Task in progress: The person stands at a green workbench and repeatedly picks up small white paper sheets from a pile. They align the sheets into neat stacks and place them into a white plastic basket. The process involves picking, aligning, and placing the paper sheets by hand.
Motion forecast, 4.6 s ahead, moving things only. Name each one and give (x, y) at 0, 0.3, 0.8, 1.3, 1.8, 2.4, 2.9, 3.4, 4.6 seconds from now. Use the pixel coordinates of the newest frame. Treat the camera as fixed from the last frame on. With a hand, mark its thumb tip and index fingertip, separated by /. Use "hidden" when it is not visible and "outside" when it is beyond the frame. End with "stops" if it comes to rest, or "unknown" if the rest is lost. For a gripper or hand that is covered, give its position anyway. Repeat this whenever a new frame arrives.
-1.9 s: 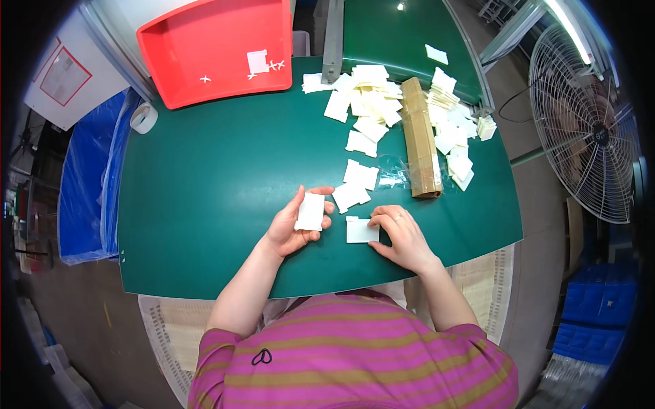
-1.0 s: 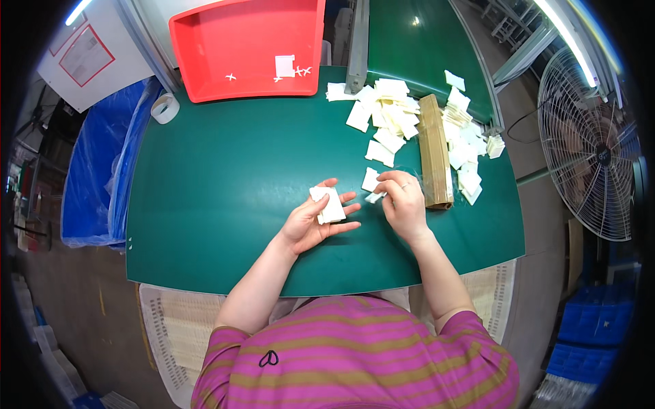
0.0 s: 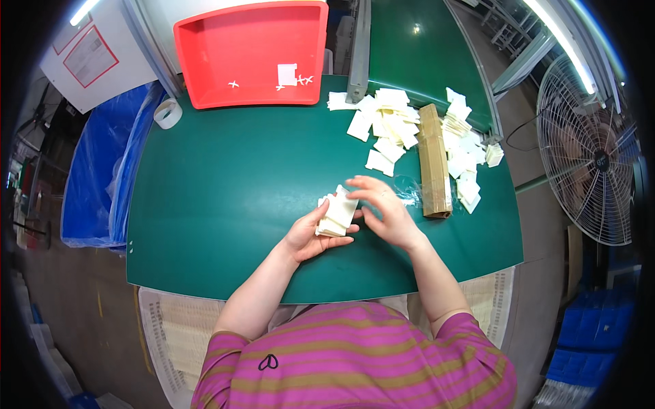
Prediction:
stack of white paper sheets: (333, 218) (334, 216) (335, 214) (333, 212) (335, 214) (334, 210) (319, 196) (313, 192) (322, 199)
small white paper sheet: (380, 163) (380, 163) (371, 174) (362, 179) hidden hidden hidden hidden hidden
small white paper sheet: (389, 149) (389, 149) (389, 149) (389, 149) (389, 149) (342, 201) hidden hidden hidden
left hand: (321, 198)/(348, 200) (327, 200)/(347, 200) (332, 204)/(345, 194) (325, 196)/(343, 191) (333, 204)/(343, 191) (324, 195)/(343, 188) (316, 190)/(318, 172) (316, 188)/(306, 168) (322, 193)/(326, 174)
right hand: (364, 210)/(354, 197) (352, 211)/(354, 188) (368, 205)/(367, 182) (378, 183)/(369, 176) (376, 184)/(376, 167) (361, 206)/(343, 193) (359, 132)/(357, 122) (338, 153)/(335, 142) (383, 101)/(396, 88)

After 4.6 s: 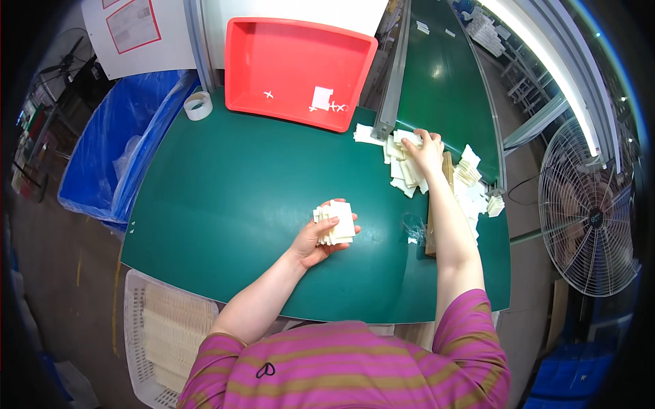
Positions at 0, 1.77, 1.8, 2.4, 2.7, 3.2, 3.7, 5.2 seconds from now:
stack of white paper sheets: (335, 223) (323, 213) (323, 213) (330, 223) (321, 214) (341, 233) (352, 278) (365, 248)
left hand: (337, 217)/(342, 200) (321, 204)/(326, 191) (321, 204)/(325, 191) (335, 217)/(339, 205) (327, 212)/(325, 191) (337, 221)/(353, 218) (362, 280)/(368, 262) (356, 260)/(364, 230)
right hand: (403, 140)/(417, 131) (350, 218)/(348, 195) (352, 219)/(347, 196) (355, 220)/(344, 203) (358, 222)/(365, 206) (380, 233)/(374, 217) (362, 284)/(344, 254) (352, 257)/(375, 218)

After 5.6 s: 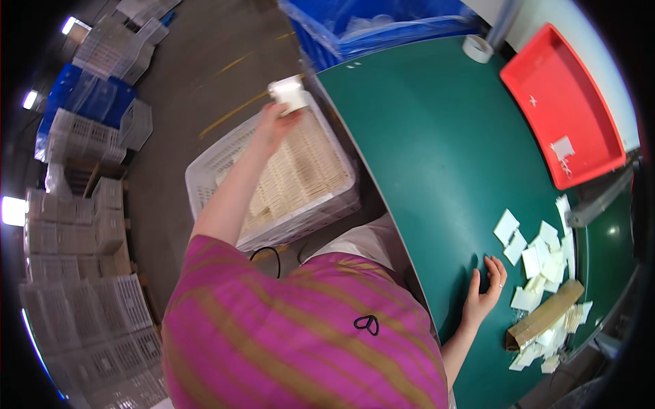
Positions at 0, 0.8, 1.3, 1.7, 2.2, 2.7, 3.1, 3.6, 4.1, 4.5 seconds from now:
stack of white paper sheets: (289, 94) (259, 219) hidden hidden hidden hidden hidden hidden hidden hidden
stack of white paper sheets: hidden hidden hidden hidden (483, 259) (471, 272) (485, 252) (489, 242) (486, 252) (487, 257)
small white paper sheet: (515, 246) (515, 246) (515, 246) (508, 248) (487, 260) hidden hidden hidden hidden hidden
small white paper sheet: (531, 263) (531, 263) (531, 263) (531, 263) (531, 263) (531, 263) (531, 263) (514, 257) hidden hidden
small white paper sheet: (523, 300) (523, 300) (523, 300) (523, 300) (523, 300) (523, 300) (523, 300) (523, 300) (514, 303) (514, 274)
left hand: (285, 104)/(291, 100) (269, 232)/(258, 212) (262, 157)/(258, 142) (469, 232)/(481, 230) (498, 241)/(499, 261) (487, 275)/(468, 293) (502, 223)/(509, 254) (504, 229)/(510, 237) (497, 244)/(503, 254) (502, 247)/(509, 254)
right hand: (476, 272)/(487, 259) (483, 271)/(487, 263) (489, 271)/(499, 263) (498, 260)/(511, 249) (479, 273)/(490, 265) (490, 236)/(504, 231) (514, 272)/(526, 256) (508, 272)/(514, 272) (501, 305)/(522, 300) (507, 278)/(521, 273)

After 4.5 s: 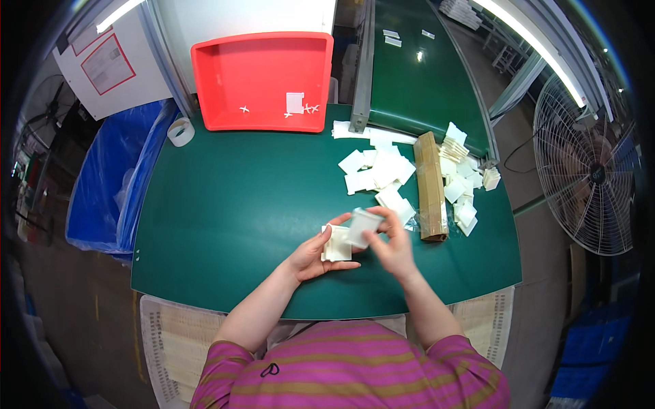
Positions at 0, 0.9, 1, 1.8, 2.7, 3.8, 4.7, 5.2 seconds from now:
small white paper sheet: hidden (376, 221) (373, 237) hidden hidden hidden hidden hidden
small white paper sheet: hidden (386, 200) (386, 200) (386, 202) (346, 213) (341, 232) stops
left hand: (332, 227)/(348, 216) (330, 227)/(342, 216) (330, 224)/(340, 213) (340, 237)/(347, 219) (337, 227)/(338, 206) (331, 222)/(343, 217) stops
right hand: (365, 233)/(369, 214) (372, 232)/(381, 209) (373, 228)/(377, 227) (385, 220)/(393, 205) (355, 224)/(356, 219) (341, 247)/(342, 221) stops

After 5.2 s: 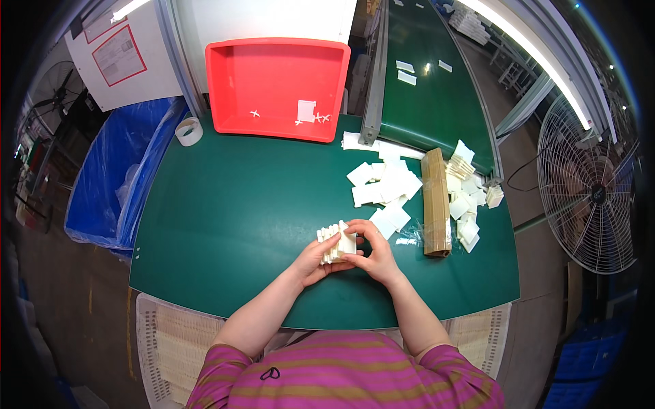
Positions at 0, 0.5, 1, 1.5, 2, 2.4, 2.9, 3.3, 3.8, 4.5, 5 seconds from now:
small white paper sheet: (384, 223) (384, 223) (382, 224) (379, 224) (374, 234) (361, 244) (345, 242) (344, 244) hidden hidden hidden
right hand: (344, 256)/(350, 232) (344, 255)/(347, 233) (386, 226)/(397, 207) (374, 238)/(386, 215) (373, 239)/(378, 231) (368, 250)/(365, 247) (346, 255)/(352, 235) (344, 264)/(350, 239) (347, 262)/(349, 238) (390, 234)/(394, 226) (396, 227)/(398, 219)

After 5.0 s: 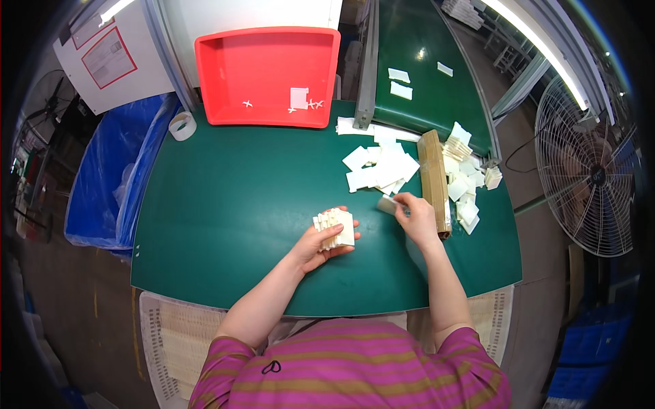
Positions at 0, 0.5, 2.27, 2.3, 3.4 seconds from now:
stack of white paper sheets: (335, 229) (335, 228) (334, 242) (336, 246) (338, 266)
small white paper sheet: (388, 206) (344, 225) hidden hidden hidden
left hand: (341, 224)/(344, 208) (335, 220)/(347, 214) (334, 238)/(342, 229) (335, 243)/(344, 231) (311, 270)/(314, 237)
right hand: (395, 210)/(396, 202) (357, 201)/(355, 179) (355, 254)/(347, 227) (355, 256)/(345, 225) (336, 283)/(338, 244)

